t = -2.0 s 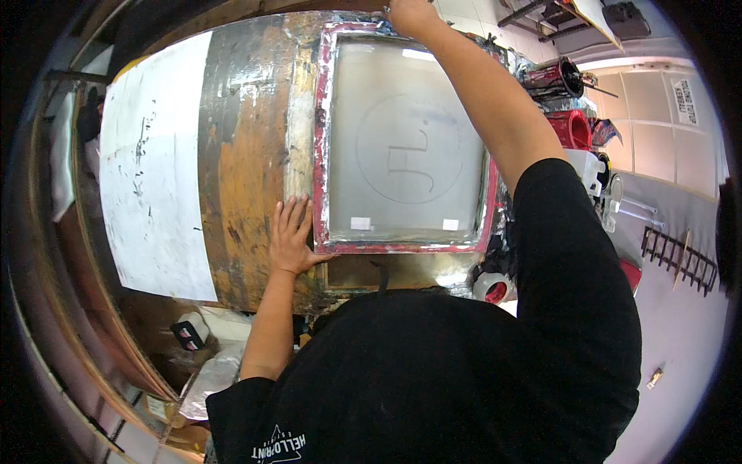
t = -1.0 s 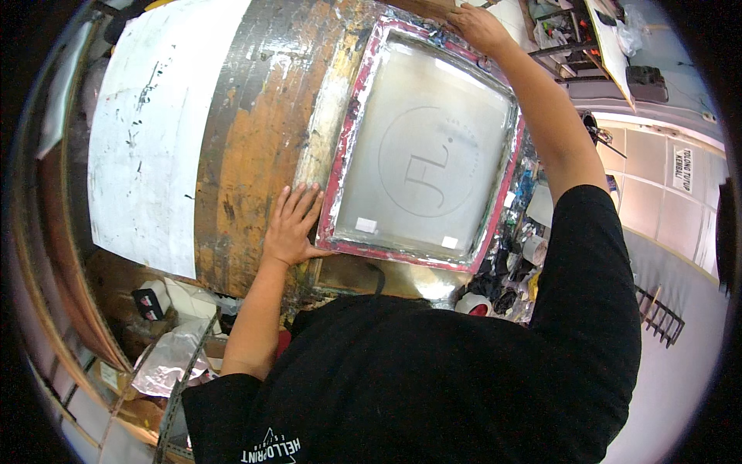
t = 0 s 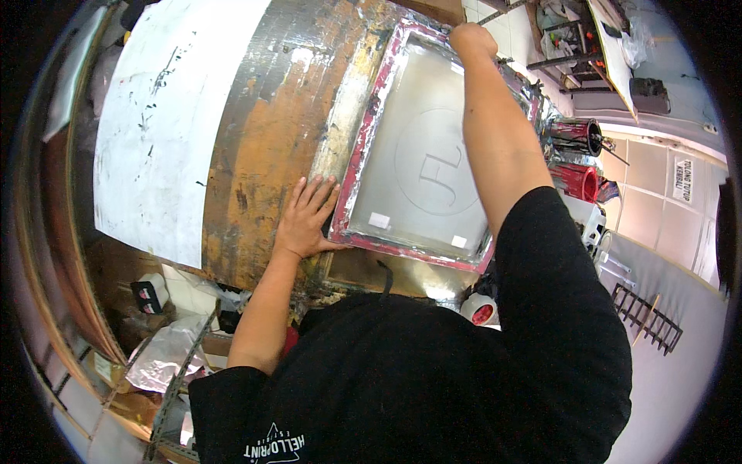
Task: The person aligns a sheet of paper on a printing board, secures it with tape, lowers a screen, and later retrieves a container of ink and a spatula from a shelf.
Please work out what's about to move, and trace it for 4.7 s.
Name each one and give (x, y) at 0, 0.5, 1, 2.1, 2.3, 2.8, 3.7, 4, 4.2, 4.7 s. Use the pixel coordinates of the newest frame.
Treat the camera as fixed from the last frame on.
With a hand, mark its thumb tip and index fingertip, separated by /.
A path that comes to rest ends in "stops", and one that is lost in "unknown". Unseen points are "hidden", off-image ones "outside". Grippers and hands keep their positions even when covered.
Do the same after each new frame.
left hand: (349, 246)/(338, 185) (353, 245)/(341, 185) (346, 247)/(336, 189) (346, 256)/(339, 195) (349, 255)/(343, 193) (351, 237)/(339, 175) (206, 301)/(199, 295) (179, 288)/(176, 284) (146, 258)/(142, 253) (86, 164)/(85, 163)
right hand: (459, 29)/(465, 35) (467, 33)/(470, 37) (473, 43)/(463, 31) (471, 48)/(472, 39) (472, 47)/(473, 39) (404, 138)/(412, 116) (208, 204)/(201, 173) (172, 159)/(176, 128) (163, 125)/(173, 94) (156, 135)/(165, 99)

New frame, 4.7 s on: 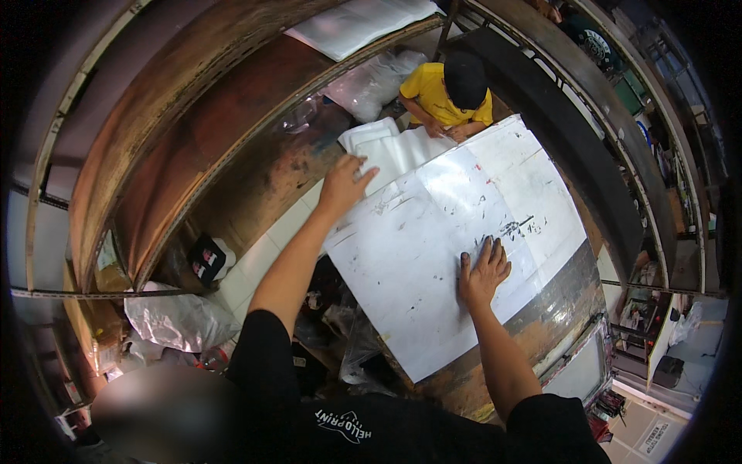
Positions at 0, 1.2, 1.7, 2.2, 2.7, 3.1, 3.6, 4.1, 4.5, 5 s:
red-framed printing screen: (580, 371) (580, 371) (580, 371) (580, 371) (580, 371) (580, 371) (556, 384) (557, 380) (595, 398) (602, 396)
white sheet: (362, 23) (348, 33) (351, 33) (381, 31) (508, 177) (466, 290) (526, 362) (508, 336) (535, 347) (553, 386)
left hand: (374, 172)/(363, 161) (354, 79)/(338, 55) (349, 72)/(336, 62) (362, 62)/(365, 56) (500, 296)/(521, 284) (518, 333)/(527, 323) (483, 388)/(492, 372) (457, 374)/(456, 354) (507, 387)/(514, 360) (527, 429)/(541, 403)
right hand: (464, 255)/(491, 238) (457, 278)/(489, 260) (455, 282)/(489, 263) (449, 275)/(483, 255) (465, 268)/(479, 253) (529, 360)/(524, 351) (505, 432)/(523, 423) (508, 430)/(517, 425) (582, 454)/(596, 445) (591, 450)/(600, 445)

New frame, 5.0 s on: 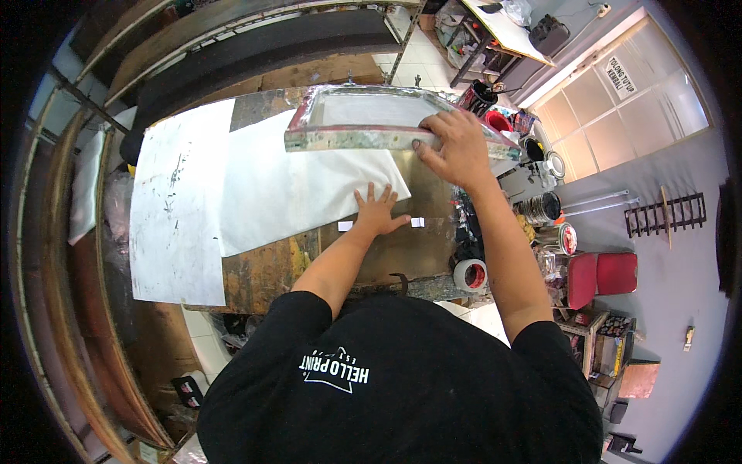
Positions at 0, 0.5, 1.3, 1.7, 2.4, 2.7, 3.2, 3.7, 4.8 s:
red-framed printing screen: (388, 114) (377, 164) (392, 112) (391, 105) (383, 94) (385, 95) (383, 90) stops
white sheet: (307, 180) (333, 174) stops
left hand: (407, 221)/(392, 191) (307, 253)/(288, 237) (310, 108)/(287, 107) (312, 98)/(289, 101) (302, 82)/(278, 83) (304, 81)/(282, 84) (303, 78)/(282, 85) (304, 77)/(284, 84) (320, 78)/(293, 82)
right hand: (420, 147)/(428, 129) (389, 245)/(389, 228) (418, 227)/(428, 217) (430, 230)/(438, 217) (429, 227)/(434, 218) (432, 229)/(436, 217) (433, 230)/(437, 220) (438, 230)/(440, 220) (415, 260)/(418, 255)

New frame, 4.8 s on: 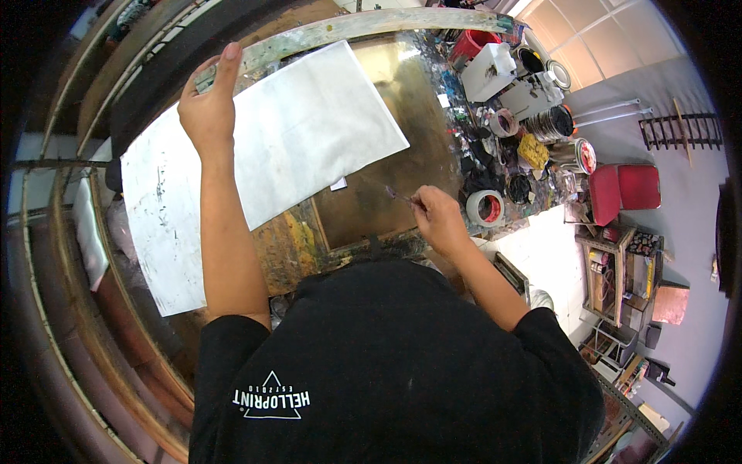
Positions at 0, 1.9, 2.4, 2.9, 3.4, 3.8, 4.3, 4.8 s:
red-framed printing screen: (342, 28) (346, 30) (352, 28) (363, 62) (355, 109) stops
small metal blade: (399, 196) (444, 196) (442, 201) (443, 199) hidden hidden hidden hidden
left hand: (241, 49)/(222, 62) (230, 60)/(222, 70) (231, 63)/(222, 70) (263, 114)/(237, 105) (323, 194)/(303, 192) (292, 185)/(263, 172) (295, 196)/(272, 176) (285, 180)/(278, 159)
right hand: (418, 207)/(420, 201) (440, 201)/(449, 193) (441, 205)/(450, 187) (452, 187)/(467, 165) (405, 193)/(397, 172) stops

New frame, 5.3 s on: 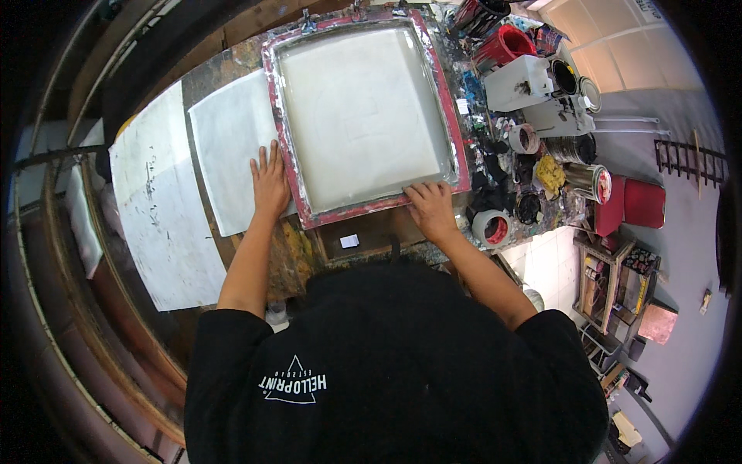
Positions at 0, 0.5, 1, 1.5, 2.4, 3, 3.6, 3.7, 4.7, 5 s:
left hand: (283, 171)/(276, 147) (281, 185)/(264, 168) (284, 188)/(265, 168) (278, 195)/(253, 180) (286, 207)/(252, 197) (289, 204)/(262, 191) stops

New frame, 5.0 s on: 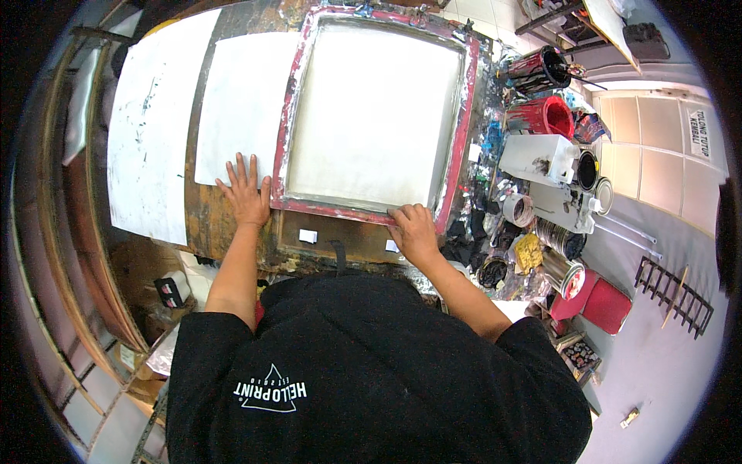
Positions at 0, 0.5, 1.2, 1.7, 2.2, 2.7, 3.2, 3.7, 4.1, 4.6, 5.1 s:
right hand: (392, 228)/(392, 212) (391, 228)/(391, 213) (392, 229)/(391, 213) (406, 236)/(408, 221) (399, 233)/(401, 212) (400, 230)/(399, 214) (400, 229)/(400, 214) (399, 229)/(398, 212) (401, 227)/(399, 213) (399, 230)/(400, 216) (397, 128)/(378, 78)

